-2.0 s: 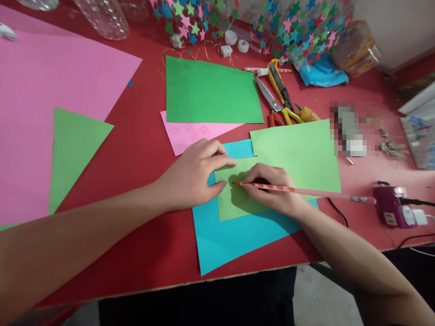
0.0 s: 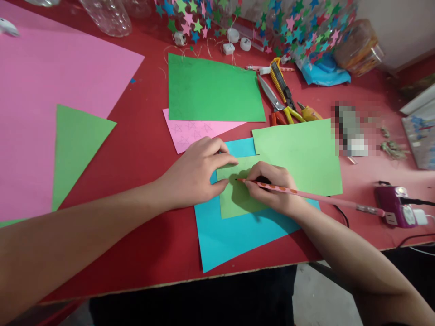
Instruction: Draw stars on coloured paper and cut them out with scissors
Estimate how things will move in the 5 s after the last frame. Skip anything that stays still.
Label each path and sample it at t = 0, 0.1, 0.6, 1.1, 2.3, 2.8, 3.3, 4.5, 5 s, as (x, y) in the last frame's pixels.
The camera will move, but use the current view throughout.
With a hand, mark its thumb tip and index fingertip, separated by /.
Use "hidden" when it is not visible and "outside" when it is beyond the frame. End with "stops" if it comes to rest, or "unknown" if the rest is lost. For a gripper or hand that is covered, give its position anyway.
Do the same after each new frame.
long pink pencil: (310, 196) (306, 197) (303, 199) (316, 200) (333, 188) (321, 179) (317, 180) (330, 179) (316, 187)
right hand: (247, 182)/(255, 188) (245, 182)/(253, 188) (244, 182)/(251, 186) (253, 179)/(259, 185) (266, 167)/(270, 169) (259, 179)/(261, 183) (258, 175)/(261, 178) (261, 177)/(265, 183) (252, 179)/(254, 182)

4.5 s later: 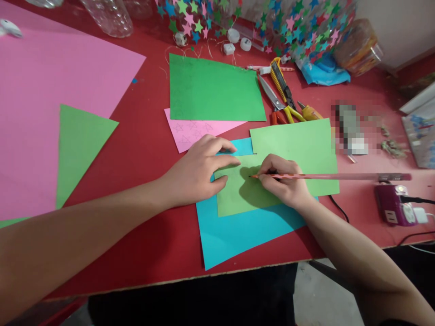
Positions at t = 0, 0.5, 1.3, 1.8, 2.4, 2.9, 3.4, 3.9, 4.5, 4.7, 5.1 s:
long pink pencil: (330, 177) (316, 185) (330, 183) (329, 187) (330, 185) (325, 180) (329, 180) (325, 181) (265, 195) (267, 195) (283, 198)
light green notched paper sheet: (285, 162) (285, 162) (285, 162) (285, 162) (285, 162) (285, 162) (285, 162) (285, 162) (285, 162) (284, 167) (230, 97)
left hand: (228, 173)/(240, 166) (227, 174)/(239, 165) (227, 175)/(239, 165) (228, 175)/(239, 165) (228, 174)/(239, 165) (227, 174)/(240, 166) (228, 174)/(240, 166) (231, 177)/(242, 161) (235, 182)/(244, 153) (233, 171)/(236, 158) (173, 92)/(171, 94)
right hand: (262, 176)/(265, 182) (253, 178)/(255, 181) (261, 175)/(265, 178) (260, 178)/(263, 182) (261, 176)/(264, 181) (260, 175)/(264, 178) (263, 174)/(267, 177) (270, 155)/(270, 157) (248, 176)/(246, 160) (254, 173)/(255, 160) (270, 171)/(274, 159)

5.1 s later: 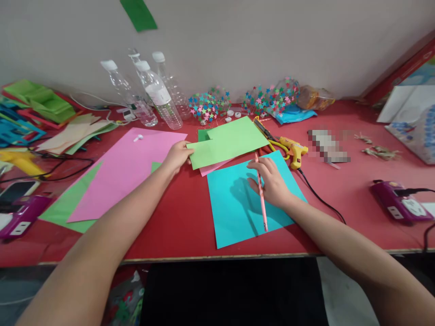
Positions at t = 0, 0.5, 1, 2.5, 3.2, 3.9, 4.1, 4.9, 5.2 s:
long pink pencil: (261, 192) (265, 197) (279, 187) (281, 207) (261, 185) (263, 163) (258, 168) (268, 172) (260, 178)
light green notched paper sheet: (231, 142) (220, 144) stops
turquoise paper sheet: (253, 199) (254, 201) (254, 203) (243, 153) (277, 200) (267, 204) stops
left hand: (199, 147)/(198, 148) (240, 201)/(241, 187) (251, 231)/(252, 200) (221, 164)/(224, 157) (235, 201)/(231, 203) (251, 224)/(246, 200) (252, 227)/(244, 200) (240, 215)/(242, 196) (242, 215)/(240, 196)
right hand: (250, 177)/(247, 168) (245, 181)/(245, 175) (255, 166)/(254, 165) (250, 180)/(250, 180) (246, 164)/(251, 166) (239, 163)/(240, 173) (238, 174)/(238, 175) (237, 175)/(239, 173) (233, 182)/(233, 180)

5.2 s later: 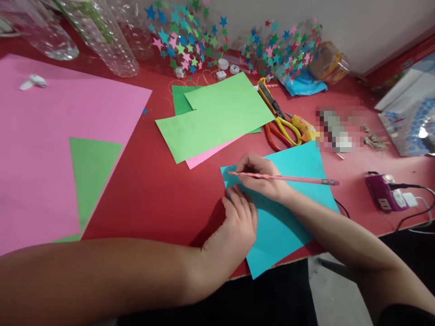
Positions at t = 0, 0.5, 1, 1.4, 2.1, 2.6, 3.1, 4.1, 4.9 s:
long pink pencil: (283, 177) (286, 173) (288, 179) (286, 173) (289, 172) (289, 174) (288, 185) (288, 171) (289, 171)
left hand: (249, 217)/(247, 194) (249, 216)/(247, 195) (236, 212)/(234, 190) (228, 208)/(230, 190) (226, 204)/(230, 191) (227, 213)/(230, 192) stops
right hand: (242, 178)/(241, 177) (239, 174)/(243, 177) (240, 172)/(243, 172) (238, 175)/(244, 177) (238, 173)/(245, 176) (239, 175)/(244, 179) (240, 178)/(240, 177) (239, 176)/(243, 179) (237, 169)/(245, 173)

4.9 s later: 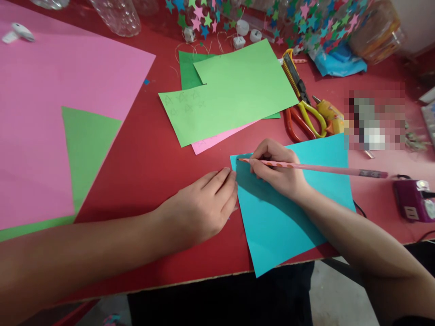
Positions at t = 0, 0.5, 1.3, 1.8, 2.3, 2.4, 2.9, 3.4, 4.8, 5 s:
long pink pencil: (313, 168) (316, 169) (325, 168) (309, 173) (311, 175) (314, 175) (324, 174) (323, 176) (320, 169) (317, 177)
turquoise paper sheet: (293, 200) (293, 200) (293, 200) (293, 200) (293, 200) (293, 200) (293, 200) (293, 200) (297, 189) (296, 190)
right hand: (249, 159)/(257, 165) (251, 162)/(260, 166) (256, 167)/(263, 170) (248, 167)/(254, 171) (249, 166)/(254, 171) (250, 166)/(257, 171) (255, 165)/(262, 169) (253, 167)/(262, 171) (258, 168)/(262, 167) (256, 169)/(262, 171)

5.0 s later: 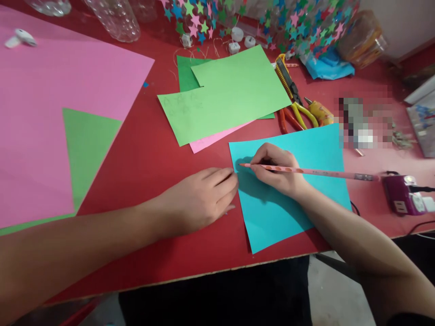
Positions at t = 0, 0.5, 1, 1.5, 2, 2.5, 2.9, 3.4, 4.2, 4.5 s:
long pink pencil: (309, 172) (307, 168) (308, 168) (317, 170) (322, 168) (308, 171) (303, 174) (312, 175) (319, 177) (315, 180)

